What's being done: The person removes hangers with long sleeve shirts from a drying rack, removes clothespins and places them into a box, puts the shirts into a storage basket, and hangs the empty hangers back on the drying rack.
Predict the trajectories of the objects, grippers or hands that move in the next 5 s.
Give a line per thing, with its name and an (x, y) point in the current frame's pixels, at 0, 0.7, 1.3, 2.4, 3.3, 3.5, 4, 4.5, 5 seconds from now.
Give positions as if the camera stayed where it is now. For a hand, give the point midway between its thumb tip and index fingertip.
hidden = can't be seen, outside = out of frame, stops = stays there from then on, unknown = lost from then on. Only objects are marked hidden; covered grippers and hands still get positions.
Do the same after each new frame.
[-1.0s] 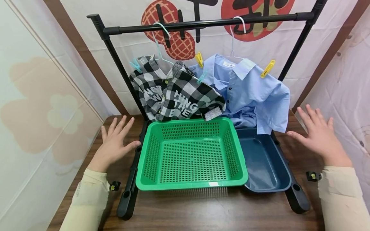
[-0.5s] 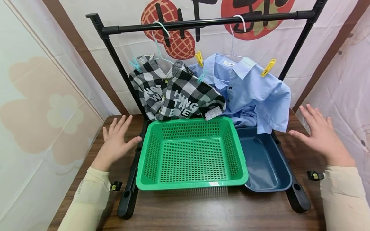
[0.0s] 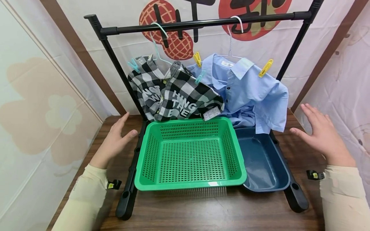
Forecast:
right hand: (289, 117) (291, 114) (294, 111) (291, 114) (252, 105) (248, 101) (234, 88) (214, 72) (189, 62)

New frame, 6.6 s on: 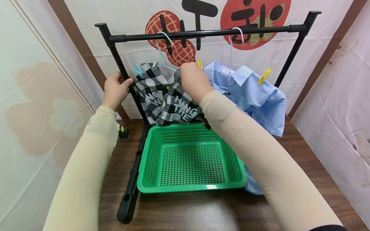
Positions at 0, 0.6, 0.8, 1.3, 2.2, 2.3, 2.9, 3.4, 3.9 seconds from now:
black and white plaid shirt: (172, 98) (172, 95) (172, 92) (172, 94) (179, 102) (180, 103) (182, 105) (185, 101) (189, 94)
light teal hanger: (161, 58) (159, 54) (159, 49) (163, 52) (175, 68) (176, 69) (179, 74) (181, 68) (187, 54)
teal clothespin: (138, 71) (137, 70) (136, 66) (139, 68) (150, 79) (150, 80) (152, 85) (152, 81) (151, 68)
right hand: (176, 77) (178, 70) (177, 64) (181, 66) (191, 83) (192, 84) (195, 87) (199, 80) (207, 66)

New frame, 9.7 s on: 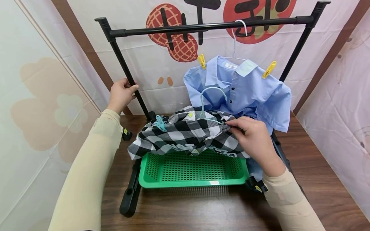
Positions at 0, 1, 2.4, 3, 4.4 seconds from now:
left hand: (131, 85) (123, 81) (135, 122) (142, 134) (143, 134)

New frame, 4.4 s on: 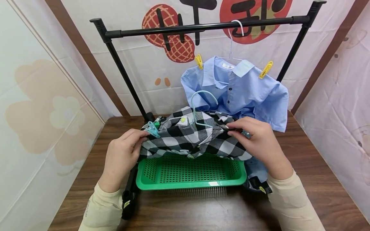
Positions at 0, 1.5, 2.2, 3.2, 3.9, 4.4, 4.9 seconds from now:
light teal hanger: (194, 116) (188, 111) (188, 110) (183, 107) (179, 105) stops
teal clothespin: (245, 133) (241, 129) (242, 128) (262, 122) (280, 129) (280, 135) (264, 169)
teal clothespin: (152, 130) (147, 127) (147, 127) (144, 126) (142, 124) stops
left hand: (140, 135) (135, 133) (136, 133) (132, 132) stops
right hand: (221, 130) (237, 127) (239, 126) (262, 122) (277, 128) (273, 131) (272, 130)

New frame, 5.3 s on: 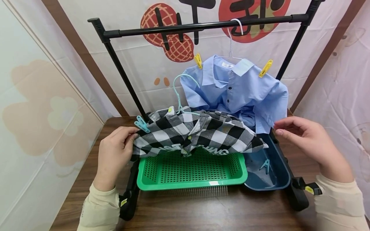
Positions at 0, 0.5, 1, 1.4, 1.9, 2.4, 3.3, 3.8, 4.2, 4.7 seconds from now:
black and white plaid shirt: (195, 134) (195, 134) (195, 134) (193, 135) (193, 138) (180, 138) (171, 140) stops
light teal hanger: (180, 105) (180, 105) (181, 104) (181, 104) (181, 78) (182, 78) (182, 100) stops
right hand: (268, 128) (251, 122) (216, 112) (188, 115) (153, 114) (126, 114) (129, 124) (131, 126) (130, 127) (128, 125)

